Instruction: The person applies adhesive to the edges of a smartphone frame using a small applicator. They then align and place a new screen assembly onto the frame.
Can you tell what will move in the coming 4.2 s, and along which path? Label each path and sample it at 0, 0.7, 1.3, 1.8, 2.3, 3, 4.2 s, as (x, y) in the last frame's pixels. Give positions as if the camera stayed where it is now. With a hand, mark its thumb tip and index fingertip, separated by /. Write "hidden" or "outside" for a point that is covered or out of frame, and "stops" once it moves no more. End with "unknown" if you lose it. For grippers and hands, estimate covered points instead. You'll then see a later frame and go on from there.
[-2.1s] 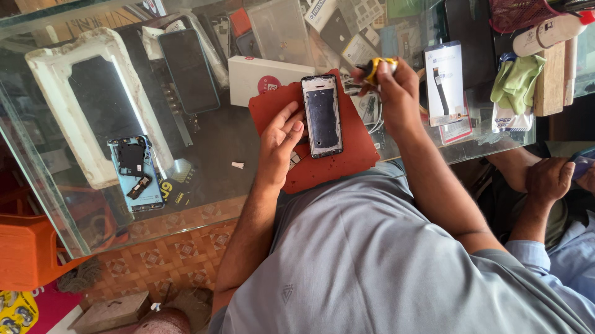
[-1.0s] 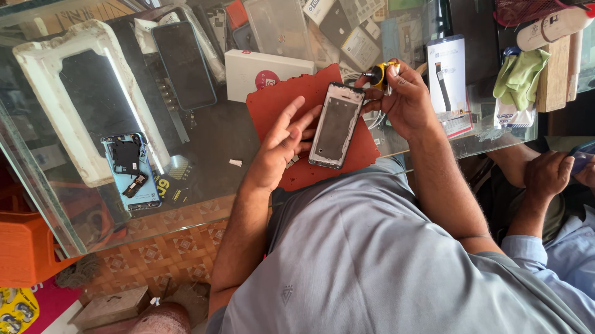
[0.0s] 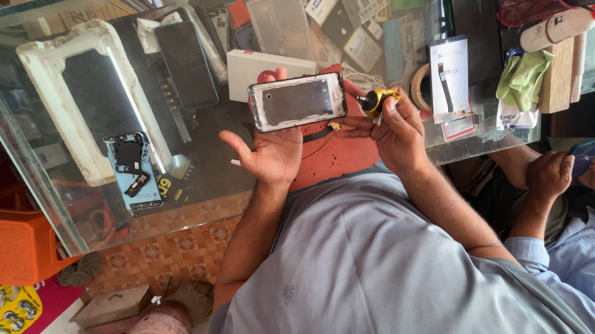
smartphone frame without screen: (297, 102) (291, 119) (296, 126) (295, 124) (297, 125) (305, 125) (335, 141)
yellow glue tube: (379, 100) (373, 132) (377, 131) (368, 144) (370, 137) (418, 118) (372, 122)
left hand: (218, 133)/(264, 80) (241, 138)/(264, 83) (248, 151)/(264, 93) (248, 150)/(263, 93) (249, 150)/(269, 92) (253, 135)/(288, 87) (300, 146)/(331, 127)
right hand: (393, 100)/(372, 94) (368, 129)/(379, 129) (374, 126)/(380, 128) (374, 139)/(374, 142) (373, 132)/(375, 134) (411, 115)/(423, 120) (373, 110)/(380, 115)

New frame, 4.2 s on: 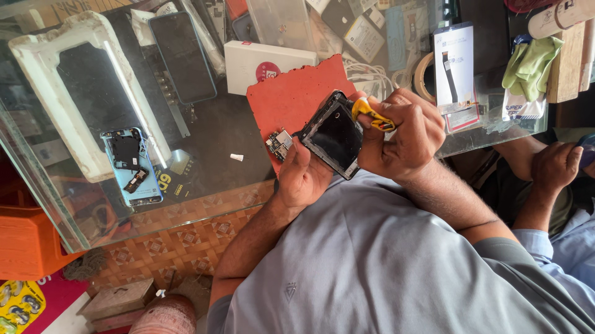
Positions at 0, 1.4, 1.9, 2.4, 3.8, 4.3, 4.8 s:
yellow glue tube: (372, 115) (368, 128) (364, 127) (370, 136) (344, 151) (366, 143) (353, 145)
left hand: (299, 140)/(330, 120) (298, 142)/(339, 96) (301, 140)/(334, 115) (298, 143)/(340, 99) (303, 142)/(343, 93) (291, 134)/(333, 93) (295, 136)/(334, 88)
right hand: (373, 103)/(380, 108) (367, 116)/(378, 121) (362, 115)/(373, 119) (367, 124)/(378, 128) (352, 136)/(355, 137) (365, 136)/(375, 134) (366, 140)/(359, 137)

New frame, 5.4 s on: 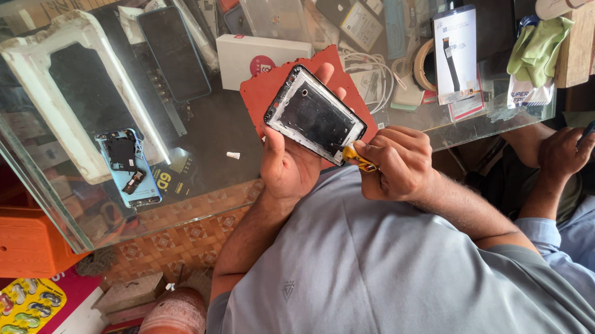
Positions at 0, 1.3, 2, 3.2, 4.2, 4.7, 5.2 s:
smartphone frame without screen: (314, 115) (333, 129) (339, 129) (335, 91) (329, 89) stops
yellow glue tube: (359, 159) (374, 124) (355, 139) (439, 88) (211, 168) (226, 171) (297, 157)
small white glue cap: (232, 155) (232, 155) (232, 155) (232, 155) (234, 153) (235, 153) (318, 145)
left hand: (266, 128)/(301, 76) (292, 136)/(336, 87) (299, 133)/(347, 89) (314, 86)/(318, 62) (233, 153)/(227, 147) (241, 152)/(234, 149) (316, 145)/(320, 139)
right hand: (371, 149)/(364, 150) (378, 112)/(384, 120) (357, 129)/(362, 129) (432, 87)/(440, 98) (342, 114)/(339, 96) (326, 140)/(324, 119) (324, 146)/(319, 133)

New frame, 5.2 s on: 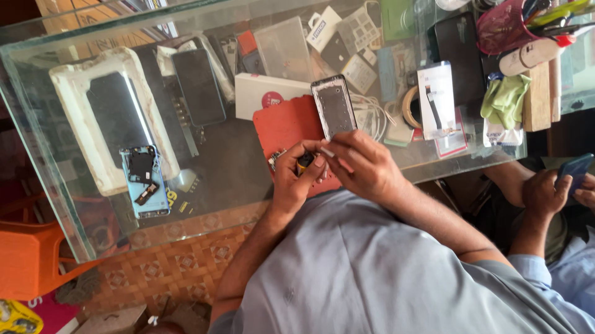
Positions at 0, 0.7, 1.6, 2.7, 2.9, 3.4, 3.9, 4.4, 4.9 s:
smartphone frame without screen: (335, 109) (335, 109) (335, 109) (342, 106) (343, 105) (336, 107) (323, 100) (311, 106) (315, 119)
yellow glue tube: (305, 162) (340, 174) (346, 161) (492, 69) (488, 73) stops
small white glue cap: (325, 151) hidden hidden hidden (473, 92) stops
replacement screen assembly: (437, 100) (437, 100) (437, 100) (437, 100) (437, 100) (437, 100) (450, 91) (449, 93) (470, 78)
left hand: (322, 155)/(326, 152) (363, 162)/(343, 163) (362, 152)/(351, 136) (312, 100)/(297, 88) (318, 102)/(305, 89) (330, 111)/(328, 91) (279, 93)/(304, 76) (266, 96)/(283, 69) (266, 107)/(285, 78)
right hand: (329, 156)/(326, 142) (372, 171)/(370, 167) (348, 160)/(358, 160) (428, 93)/(437, 81) (357, 113)/(373, 86) (363, 105)/(370, 79) (422, 124)/(472, 102) (434, 113)/(478, 91) (471, 99)/(469, 89)

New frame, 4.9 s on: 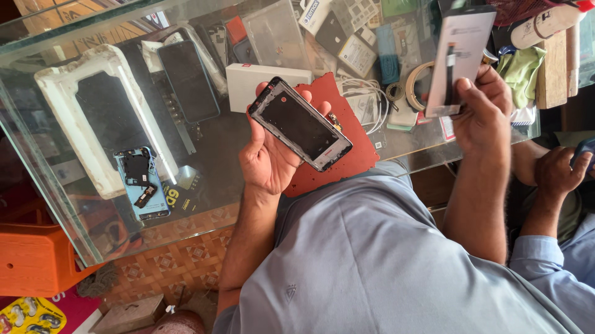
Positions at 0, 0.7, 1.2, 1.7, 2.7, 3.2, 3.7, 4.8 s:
smartphone frame without screen: (299, 123) (290, 131) (284, 131) (285, 131) (301, 141) (301, 139) (305, 139) (309, 138)
replacement screen assembly: (459, 63) (444, 51) (411, 77) (411, 76) (378, 151) (367, 167) (365, 158) (362, 157)
left hand: (249, 115)/(266, 84) (243, 134)/(286, 102) (237, 136)/(276, 94) (245, 140)/(277, 97) (270, 169)/(291, 105) (273, 172)/(287, 98) (278, 170)/(291, 96) (282, 162)/(295, 92)
right hand: (463, 85)/(460, 74) (481, 103)/(431, 49) (447, 147)/(408, 58) (455, 100)/(398, 60) (387, 192)/(379, 116) (379, 207)/(364, 134) (383, 200)/(363, 129) (378, 198)/(357, 128)

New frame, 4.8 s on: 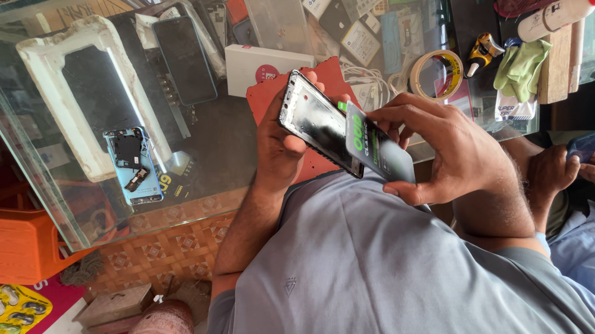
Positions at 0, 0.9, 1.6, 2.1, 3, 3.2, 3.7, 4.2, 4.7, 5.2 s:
smartphone frame without screen: (322, 124) (334, 150) (318, 119) (319, 118) (320, 121) (329, 126) (337, 135) (331, 136) stops
replacement screen assembly: (379, 146) (413, 99) (395, 149) (394, 156) (390, 161) (387, 153) (376, 124) (362, 126) stops
left hand: (292, 149)/(305, 76) (305, 166)/(342, 83) (282, 152)/(302, 71) (287, 152)/(301, 67) (290, 154)/(305, 72) (300, 158)/(314, 72) (311, 166)/(329, 83) (306, 164)/(322, 90) (307, 168)/(327, 91) (308, 169)/(327, 91)
right hand: (389, 190)/(371, 116) (450, 132)/(392, 92) (405, 195)/(393, 113) (408, 199)/(388, 119) (403, 202)/(383, 125) (399, 199)/(383, 118) (383, 177)/(378, 95) (362, 173)/(369, 91) (359, 176)/(369, 97) (359, 177)/(369, 97)

